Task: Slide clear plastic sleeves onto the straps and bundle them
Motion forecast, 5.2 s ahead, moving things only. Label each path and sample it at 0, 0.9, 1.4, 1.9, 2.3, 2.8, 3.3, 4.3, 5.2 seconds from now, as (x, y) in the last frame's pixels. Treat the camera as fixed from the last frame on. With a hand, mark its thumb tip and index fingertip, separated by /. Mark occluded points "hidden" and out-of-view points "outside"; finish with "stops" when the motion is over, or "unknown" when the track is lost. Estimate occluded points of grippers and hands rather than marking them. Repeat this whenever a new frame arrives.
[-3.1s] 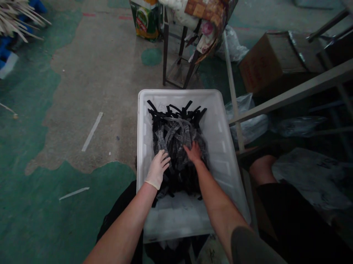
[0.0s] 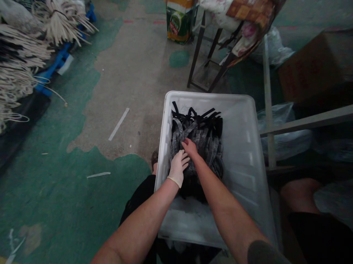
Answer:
left hand: (180, 151)/(185, 150) (189, 154)/(197, 156) (188, 152)/(196, 154) (191, 154)/(199, 157) (189, 155)/(199, 157) (188, 154)/(197, 155) (190, 155)/(198, 157) (187, 155)/(196, 156) (187, 153)/(196, 156)
right hand: (183, 142)/(184, 140) (214, 160)/(217, 157) (182, 153)/(184, 146) (173, 159)/(171, 150) (191, 158)/(187, 153) (177, 143)/(175, 138) (181, 144)/(178, 139) (187, 140)/(187, 140) (197, 136)/(197, 136)

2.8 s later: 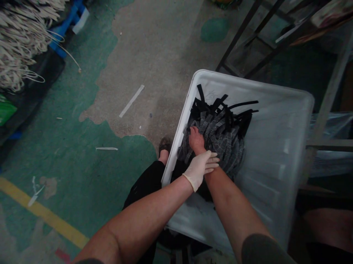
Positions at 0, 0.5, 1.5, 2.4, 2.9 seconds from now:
left hand: (209, 151)/(218, 155) (211, 154)/(218, 157) (207, 152)/(216, 155) (209, 151)/(218, 156) (213, 155)/(223, 161)
right hand: (192, 135)/(190, 129) (197, 136)/(193, 131) (204, 134)/(203, 134) (217, 131)/(216, 131) (204, 137)/(202, 137)

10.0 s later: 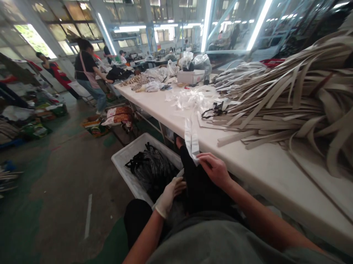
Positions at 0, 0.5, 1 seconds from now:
small bunch of clear plastic sleeves: (192, 141) (186, 176) (175, 192)
left hand: (175, 177)/(182, 179) (185, 166)/(187, 163) (176, 186)/(182, 187)
right hand: (201, 161)/(198, 162) (195, 193)/(192, 193) (174, 174)/(174, 181)

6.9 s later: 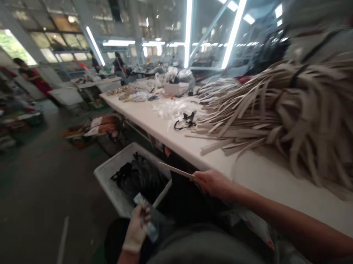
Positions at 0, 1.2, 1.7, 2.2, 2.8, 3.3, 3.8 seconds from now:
small bunch of clear plastic sleeves: (146, 217) (138, 216) (145, 221) (145, 223) (146, 220) (148, 224) (152, 222)
long beige strap: (212, 182) (193, 208) (189, 206) (156, 207) (149, 205) (144, 201) (149, 199)
single clear plastic sleeve: hidden (126, 202) (130, 200) (138, 205) (137, 206) (139, 205) (148, 202)
left hand: (141, 199)/(144, 204) (129, 195)/(133, 197) (142, 197)/(145, 201) (138, 198)/(141, 200) (138, 196)/(140, 197) (141, 195)/(142, 197) (144, 195)/(154, 197)
right hand: (193, 179)/(195, 185) (162, 211)/(165, 219) (156, 209)/(159, 214) (154, 210)/(148, 198) (159, 225)/(155, 218) (160, 215)/(156, 211) (156, 189)/(152, 193)

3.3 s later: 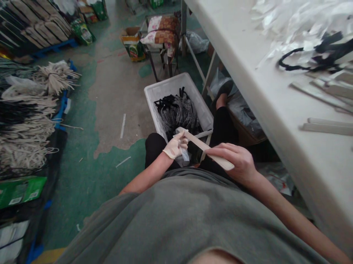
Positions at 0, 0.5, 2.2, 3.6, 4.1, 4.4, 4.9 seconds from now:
small bunch of clear plastic sleeves: (184, 154) (186, 154) hidden (175, 147) (182, 143) (188, 140) (200, 133)
long beige strap: (190, 137) (193, 138) (217, 159) (217, 121) hidden hidden outside
single clear plastic sleeve: (180, 136) (191, 140) (217, 168) (199, 129) hidden hidden outside
left hand: (185, 130)/(186, 133) (186, 132)/(195, 138) unknown
right hand: (209, 160)/(204, 154) (210, 135)/(203, 136) (239, 121)/(222, 123) (267, 107)/(254, 107) unknown

